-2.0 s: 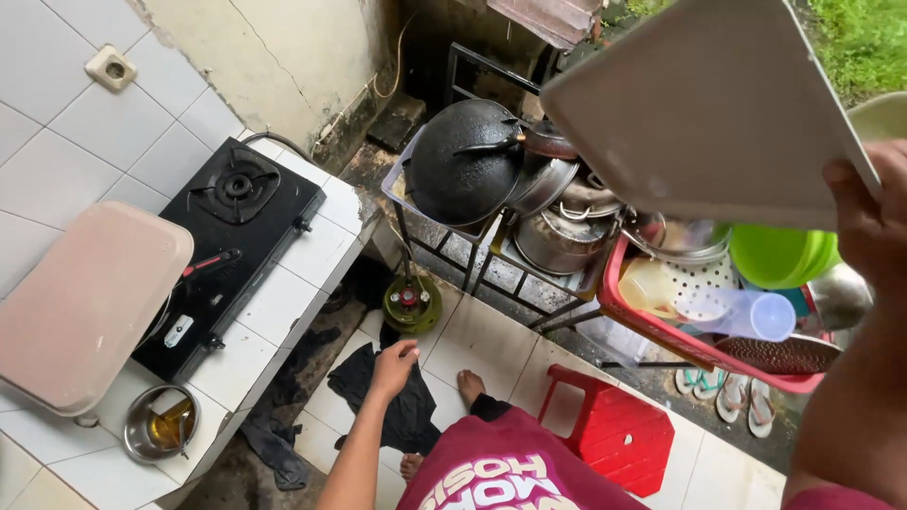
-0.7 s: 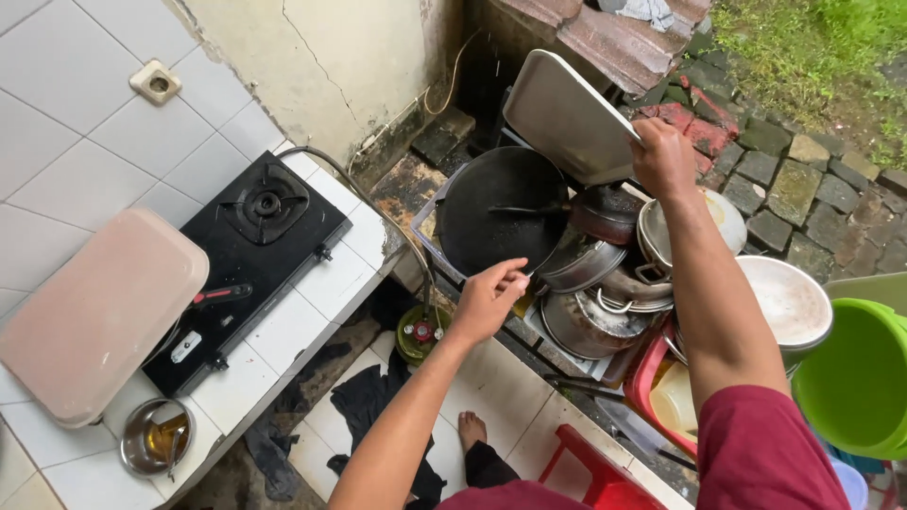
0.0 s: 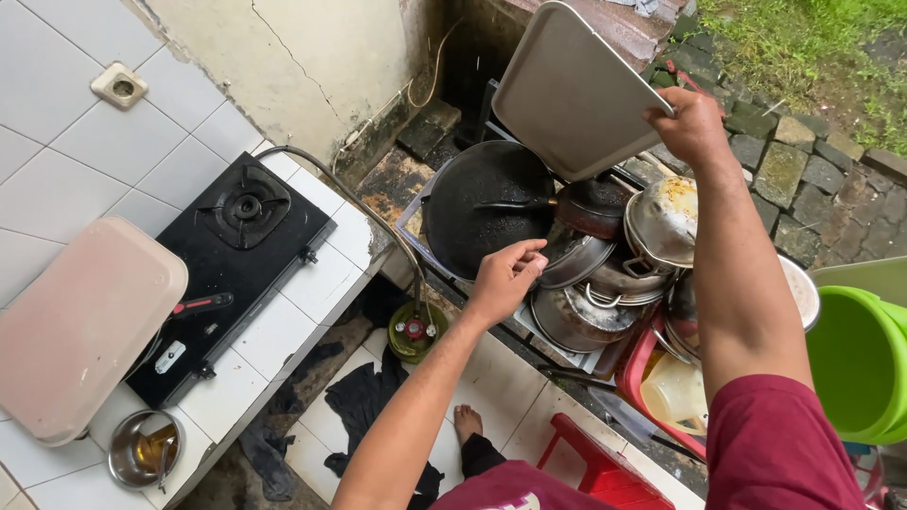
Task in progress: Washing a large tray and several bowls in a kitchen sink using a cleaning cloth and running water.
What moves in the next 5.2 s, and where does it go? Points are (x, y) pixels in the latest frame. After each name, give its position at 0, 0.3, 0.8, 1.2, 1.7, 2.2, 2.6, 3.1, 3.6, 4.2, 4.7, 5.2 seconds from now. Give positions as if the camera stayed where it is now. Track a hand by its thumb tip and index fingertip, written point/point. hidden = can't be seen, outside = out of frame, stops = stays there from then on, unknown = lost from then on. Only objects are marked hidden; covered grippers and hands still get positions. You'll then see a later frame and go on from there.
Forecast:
large grey-beige tray: (574, 92) (567, 91) (567, 91) (565, 92) (537, 109) hidden hidden hidden hidden hidden hidden hidden
left hand: (542, 261)/(545, 244) (549, 270)/(552, 252) (549, 277)/(552, 260) (546, 271)/(550, 256) (467, 318)/(469, 301) outside outside outside outside outside outside outside
right hand: (643, 115)/(641, 104) (650, 95)/(641, 114) (644, 99)/(644, 104) (618, 116)/(642, 90) (472, 218)/(478, 227) outside/(142, 508) outside outside outside outside outside outside

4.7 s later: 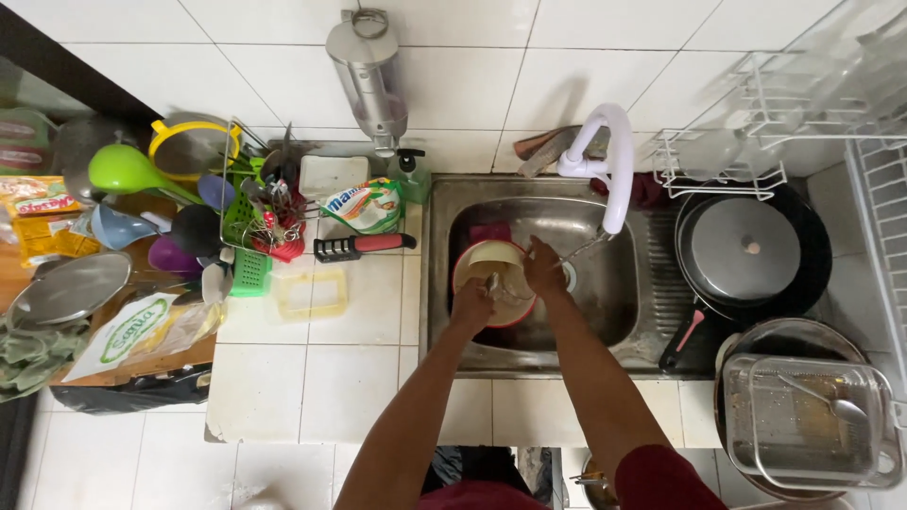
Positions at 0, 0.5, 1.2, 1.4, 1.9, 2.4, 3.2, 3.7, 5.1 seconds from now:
red bowl with white inside: (493, 285) (493, 285) (493, 285) (493, 285) (493, 285) (493, 285) (493, 285) (493, 285) (546, 234)
small cream bowl: (493, 264) (493, 264) (493, 264) (493, 264) (493, 264) (493, 264) (552, 232) (582, 236) (605, 264)
clear glass mug: hidden hidden hidden hidden hidden hidden (521, 258) (524, 272) (505, 309)
metal spoons: (492, 285) (497, 294) (469, 280) (467, 288) (470, 275) (473, 276) (502, 247) (542, 280) (509, 334)
left hand: (490, 296)/(487, 282) (505, 296)/(496, 284) (474, 292)/(468, 286) (482, 302)/(465, 289) (473, 273)/(474, 272) (477, 284)/(478, 282) (503, 254)/(502, 249) (536, 282)/(536, 281) (504, 332)/(514, 330)
right hand: (526, 254)/(531, 234) (572, 278)/(577, 276) (500, 297)/(507, 279) (500, 291)/(506, 285) (562, 281)/(564, 287) (536, 277)/(539, 261) (576, 249)/(585, 245) (586, 257)/(589, 263) (564, 249)/(572, 253)

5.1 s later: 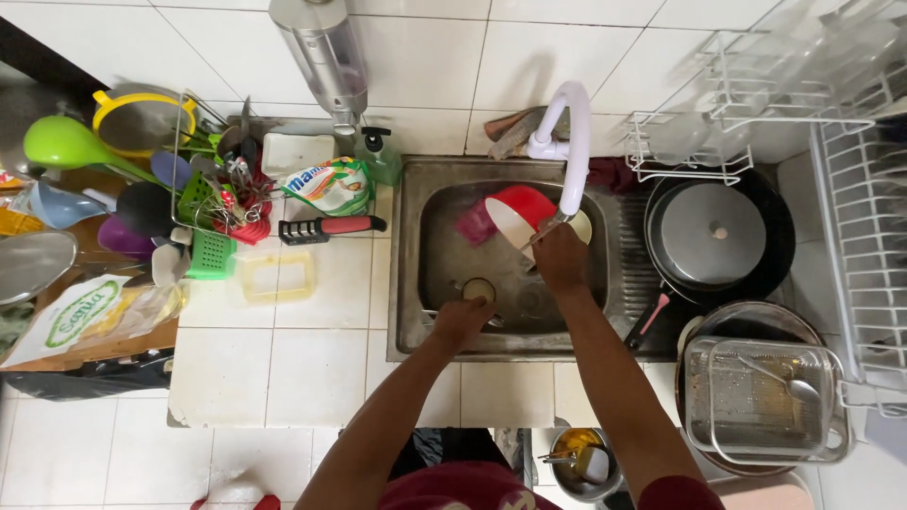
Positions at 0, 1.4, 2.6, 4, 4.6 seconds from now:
red bowl with white inside: (522, 218) (559, 239) (435, 246) (463, 232) (452, 197)
maroon cleaning cloth: (475, 224) hidden (501, 234) (503, 274) (495, 252)
metal spoons: (482, 319) (494, 233) hidden hidden hidden
left hand: (477, 317)/(486, 315) (482, 239)/(485, 239) (408, 265)/(383, 228) (441, 254)/(445, 215) (386, 184)/(375, 124)
right hand: (538, 234)/(546, 237) (594, 261)/(610, 256) (515, 243)/(514, 221) (499, 254)/(522, 220) (486, 231)/(487, 233)

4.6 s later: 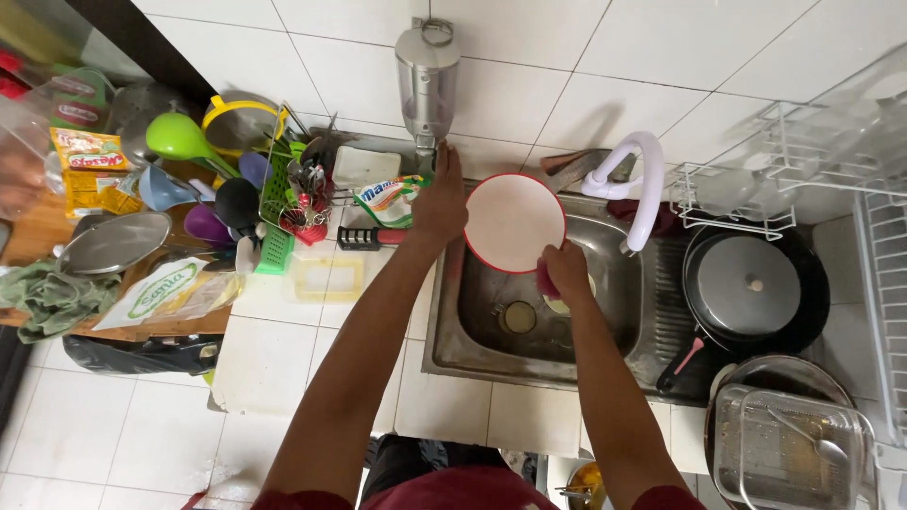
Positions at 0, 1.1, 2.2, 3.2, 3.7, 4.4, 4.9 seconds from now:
red bowl with white inside: (513, 222) (498, 198) (502, 201) (499, 246) (493, 291) (467, 300) (426, 289)
maroon cleaning cloth: (547, 278) (530, 249) (531, 252) (544, 297) (482, 276) (461, 292) (493, 278)
left hand: (455, 203)/(454, 149) (442, 193)/(449, 156) (435, 198)/(443, 159) (469, 243)/(437, 242) (469, 291)/(453, 273) (438, 306)/(423, 285) (390, 299)/(388, 300)
right hand: (542, 257)/(539, 259) (532, 221)/(536, 228) (538, 222)/(543, 229) (539, 270)/(541, 275) (479, 303)/(473, 277) (457, 316)/(464, 295) (488, 282)/(488, 265)

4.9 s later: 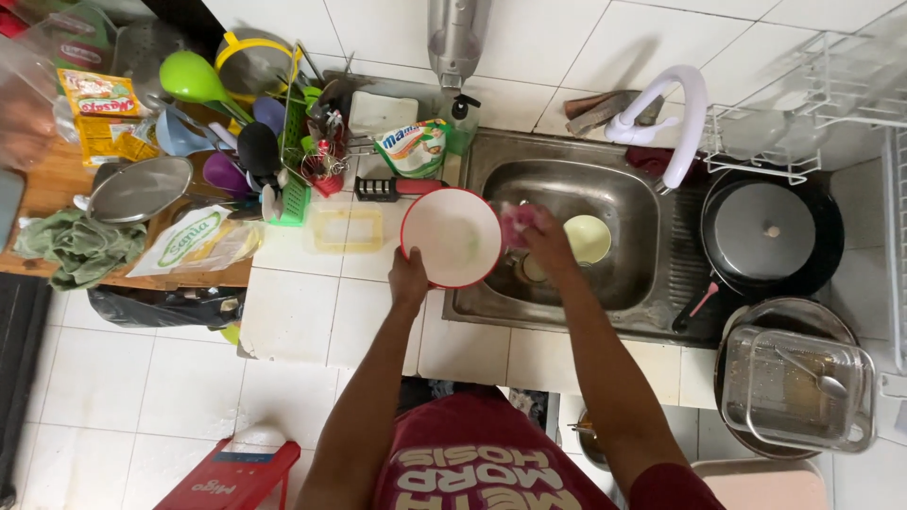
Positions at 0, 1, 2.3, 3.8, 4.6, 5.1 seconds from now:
clear glass mug: (531, 268) (546, 254) (564, 254) (578, 255) (576, 251) (585, 230)
maroon cleaning cloth: (519, 224) (577, 261) (557, 259) (604, 223) (601, 214) (560, 274)
left hand: (415, 247)/(411, 249) (541, 267)/(525, 252) (563, 224)/(555, 230) (556, 242)/(559, 251) (564, 216)/(561, 235) (554, 208)/(559, 209)
right hand: (514, 228)/(514, 211) (588, 252)/(590, 248) (569, 284)/(564, 284) (588, 211)/(592, 215) (583, 225)/(596, 205) (562, 245)/(568, 235)

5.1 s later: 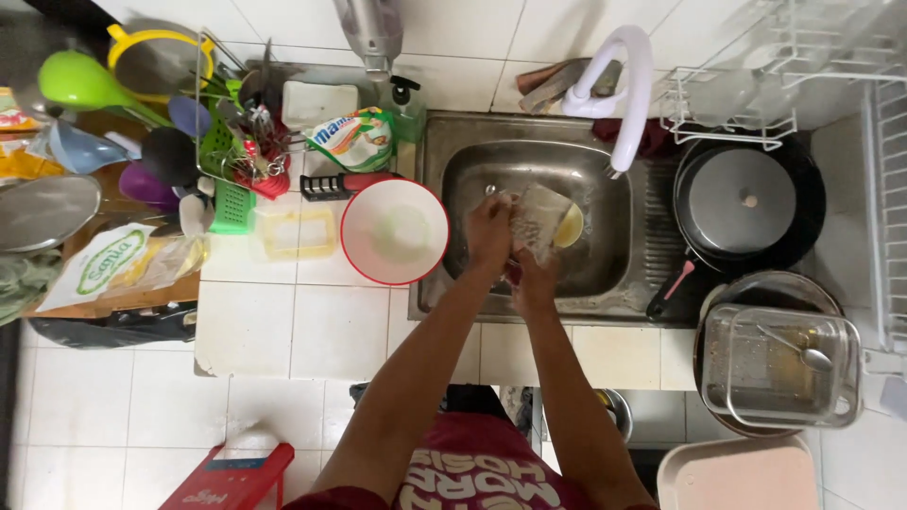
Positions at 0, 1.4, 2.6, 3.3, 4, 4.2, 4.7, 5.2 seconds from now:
clear glass mug: (537, 221) (528, 227) (509, 228) (496, 250) (505, 251) (505, 251) (505, 251) (528, 230)
maroon cleaning cloth: (516, 269) (538, 249) (534, 248) (548, 262) (574, 231) (568, 215) (539, 231) (569, 241)
left hand: (504, 198)/(511, 198) (534, 228)/(529, 218) (524, 243)/(504, 233) (505, 271)/(499, 246) (556, 208)/(558, 189) (547, 201)/(544, 192) (547, 205)/(538, 214) (526, 212)/(534, 209)
right hand: (515, 237)/(522, 226) (547, 225)/(544, 214) (530, 257)/(529, 247) (533, 264)/(542, 269) (573, 203)/(571, 216) (561, 219)/(560, 196) (543, 231)/(523, 240) (574, 222)/(569, 227)

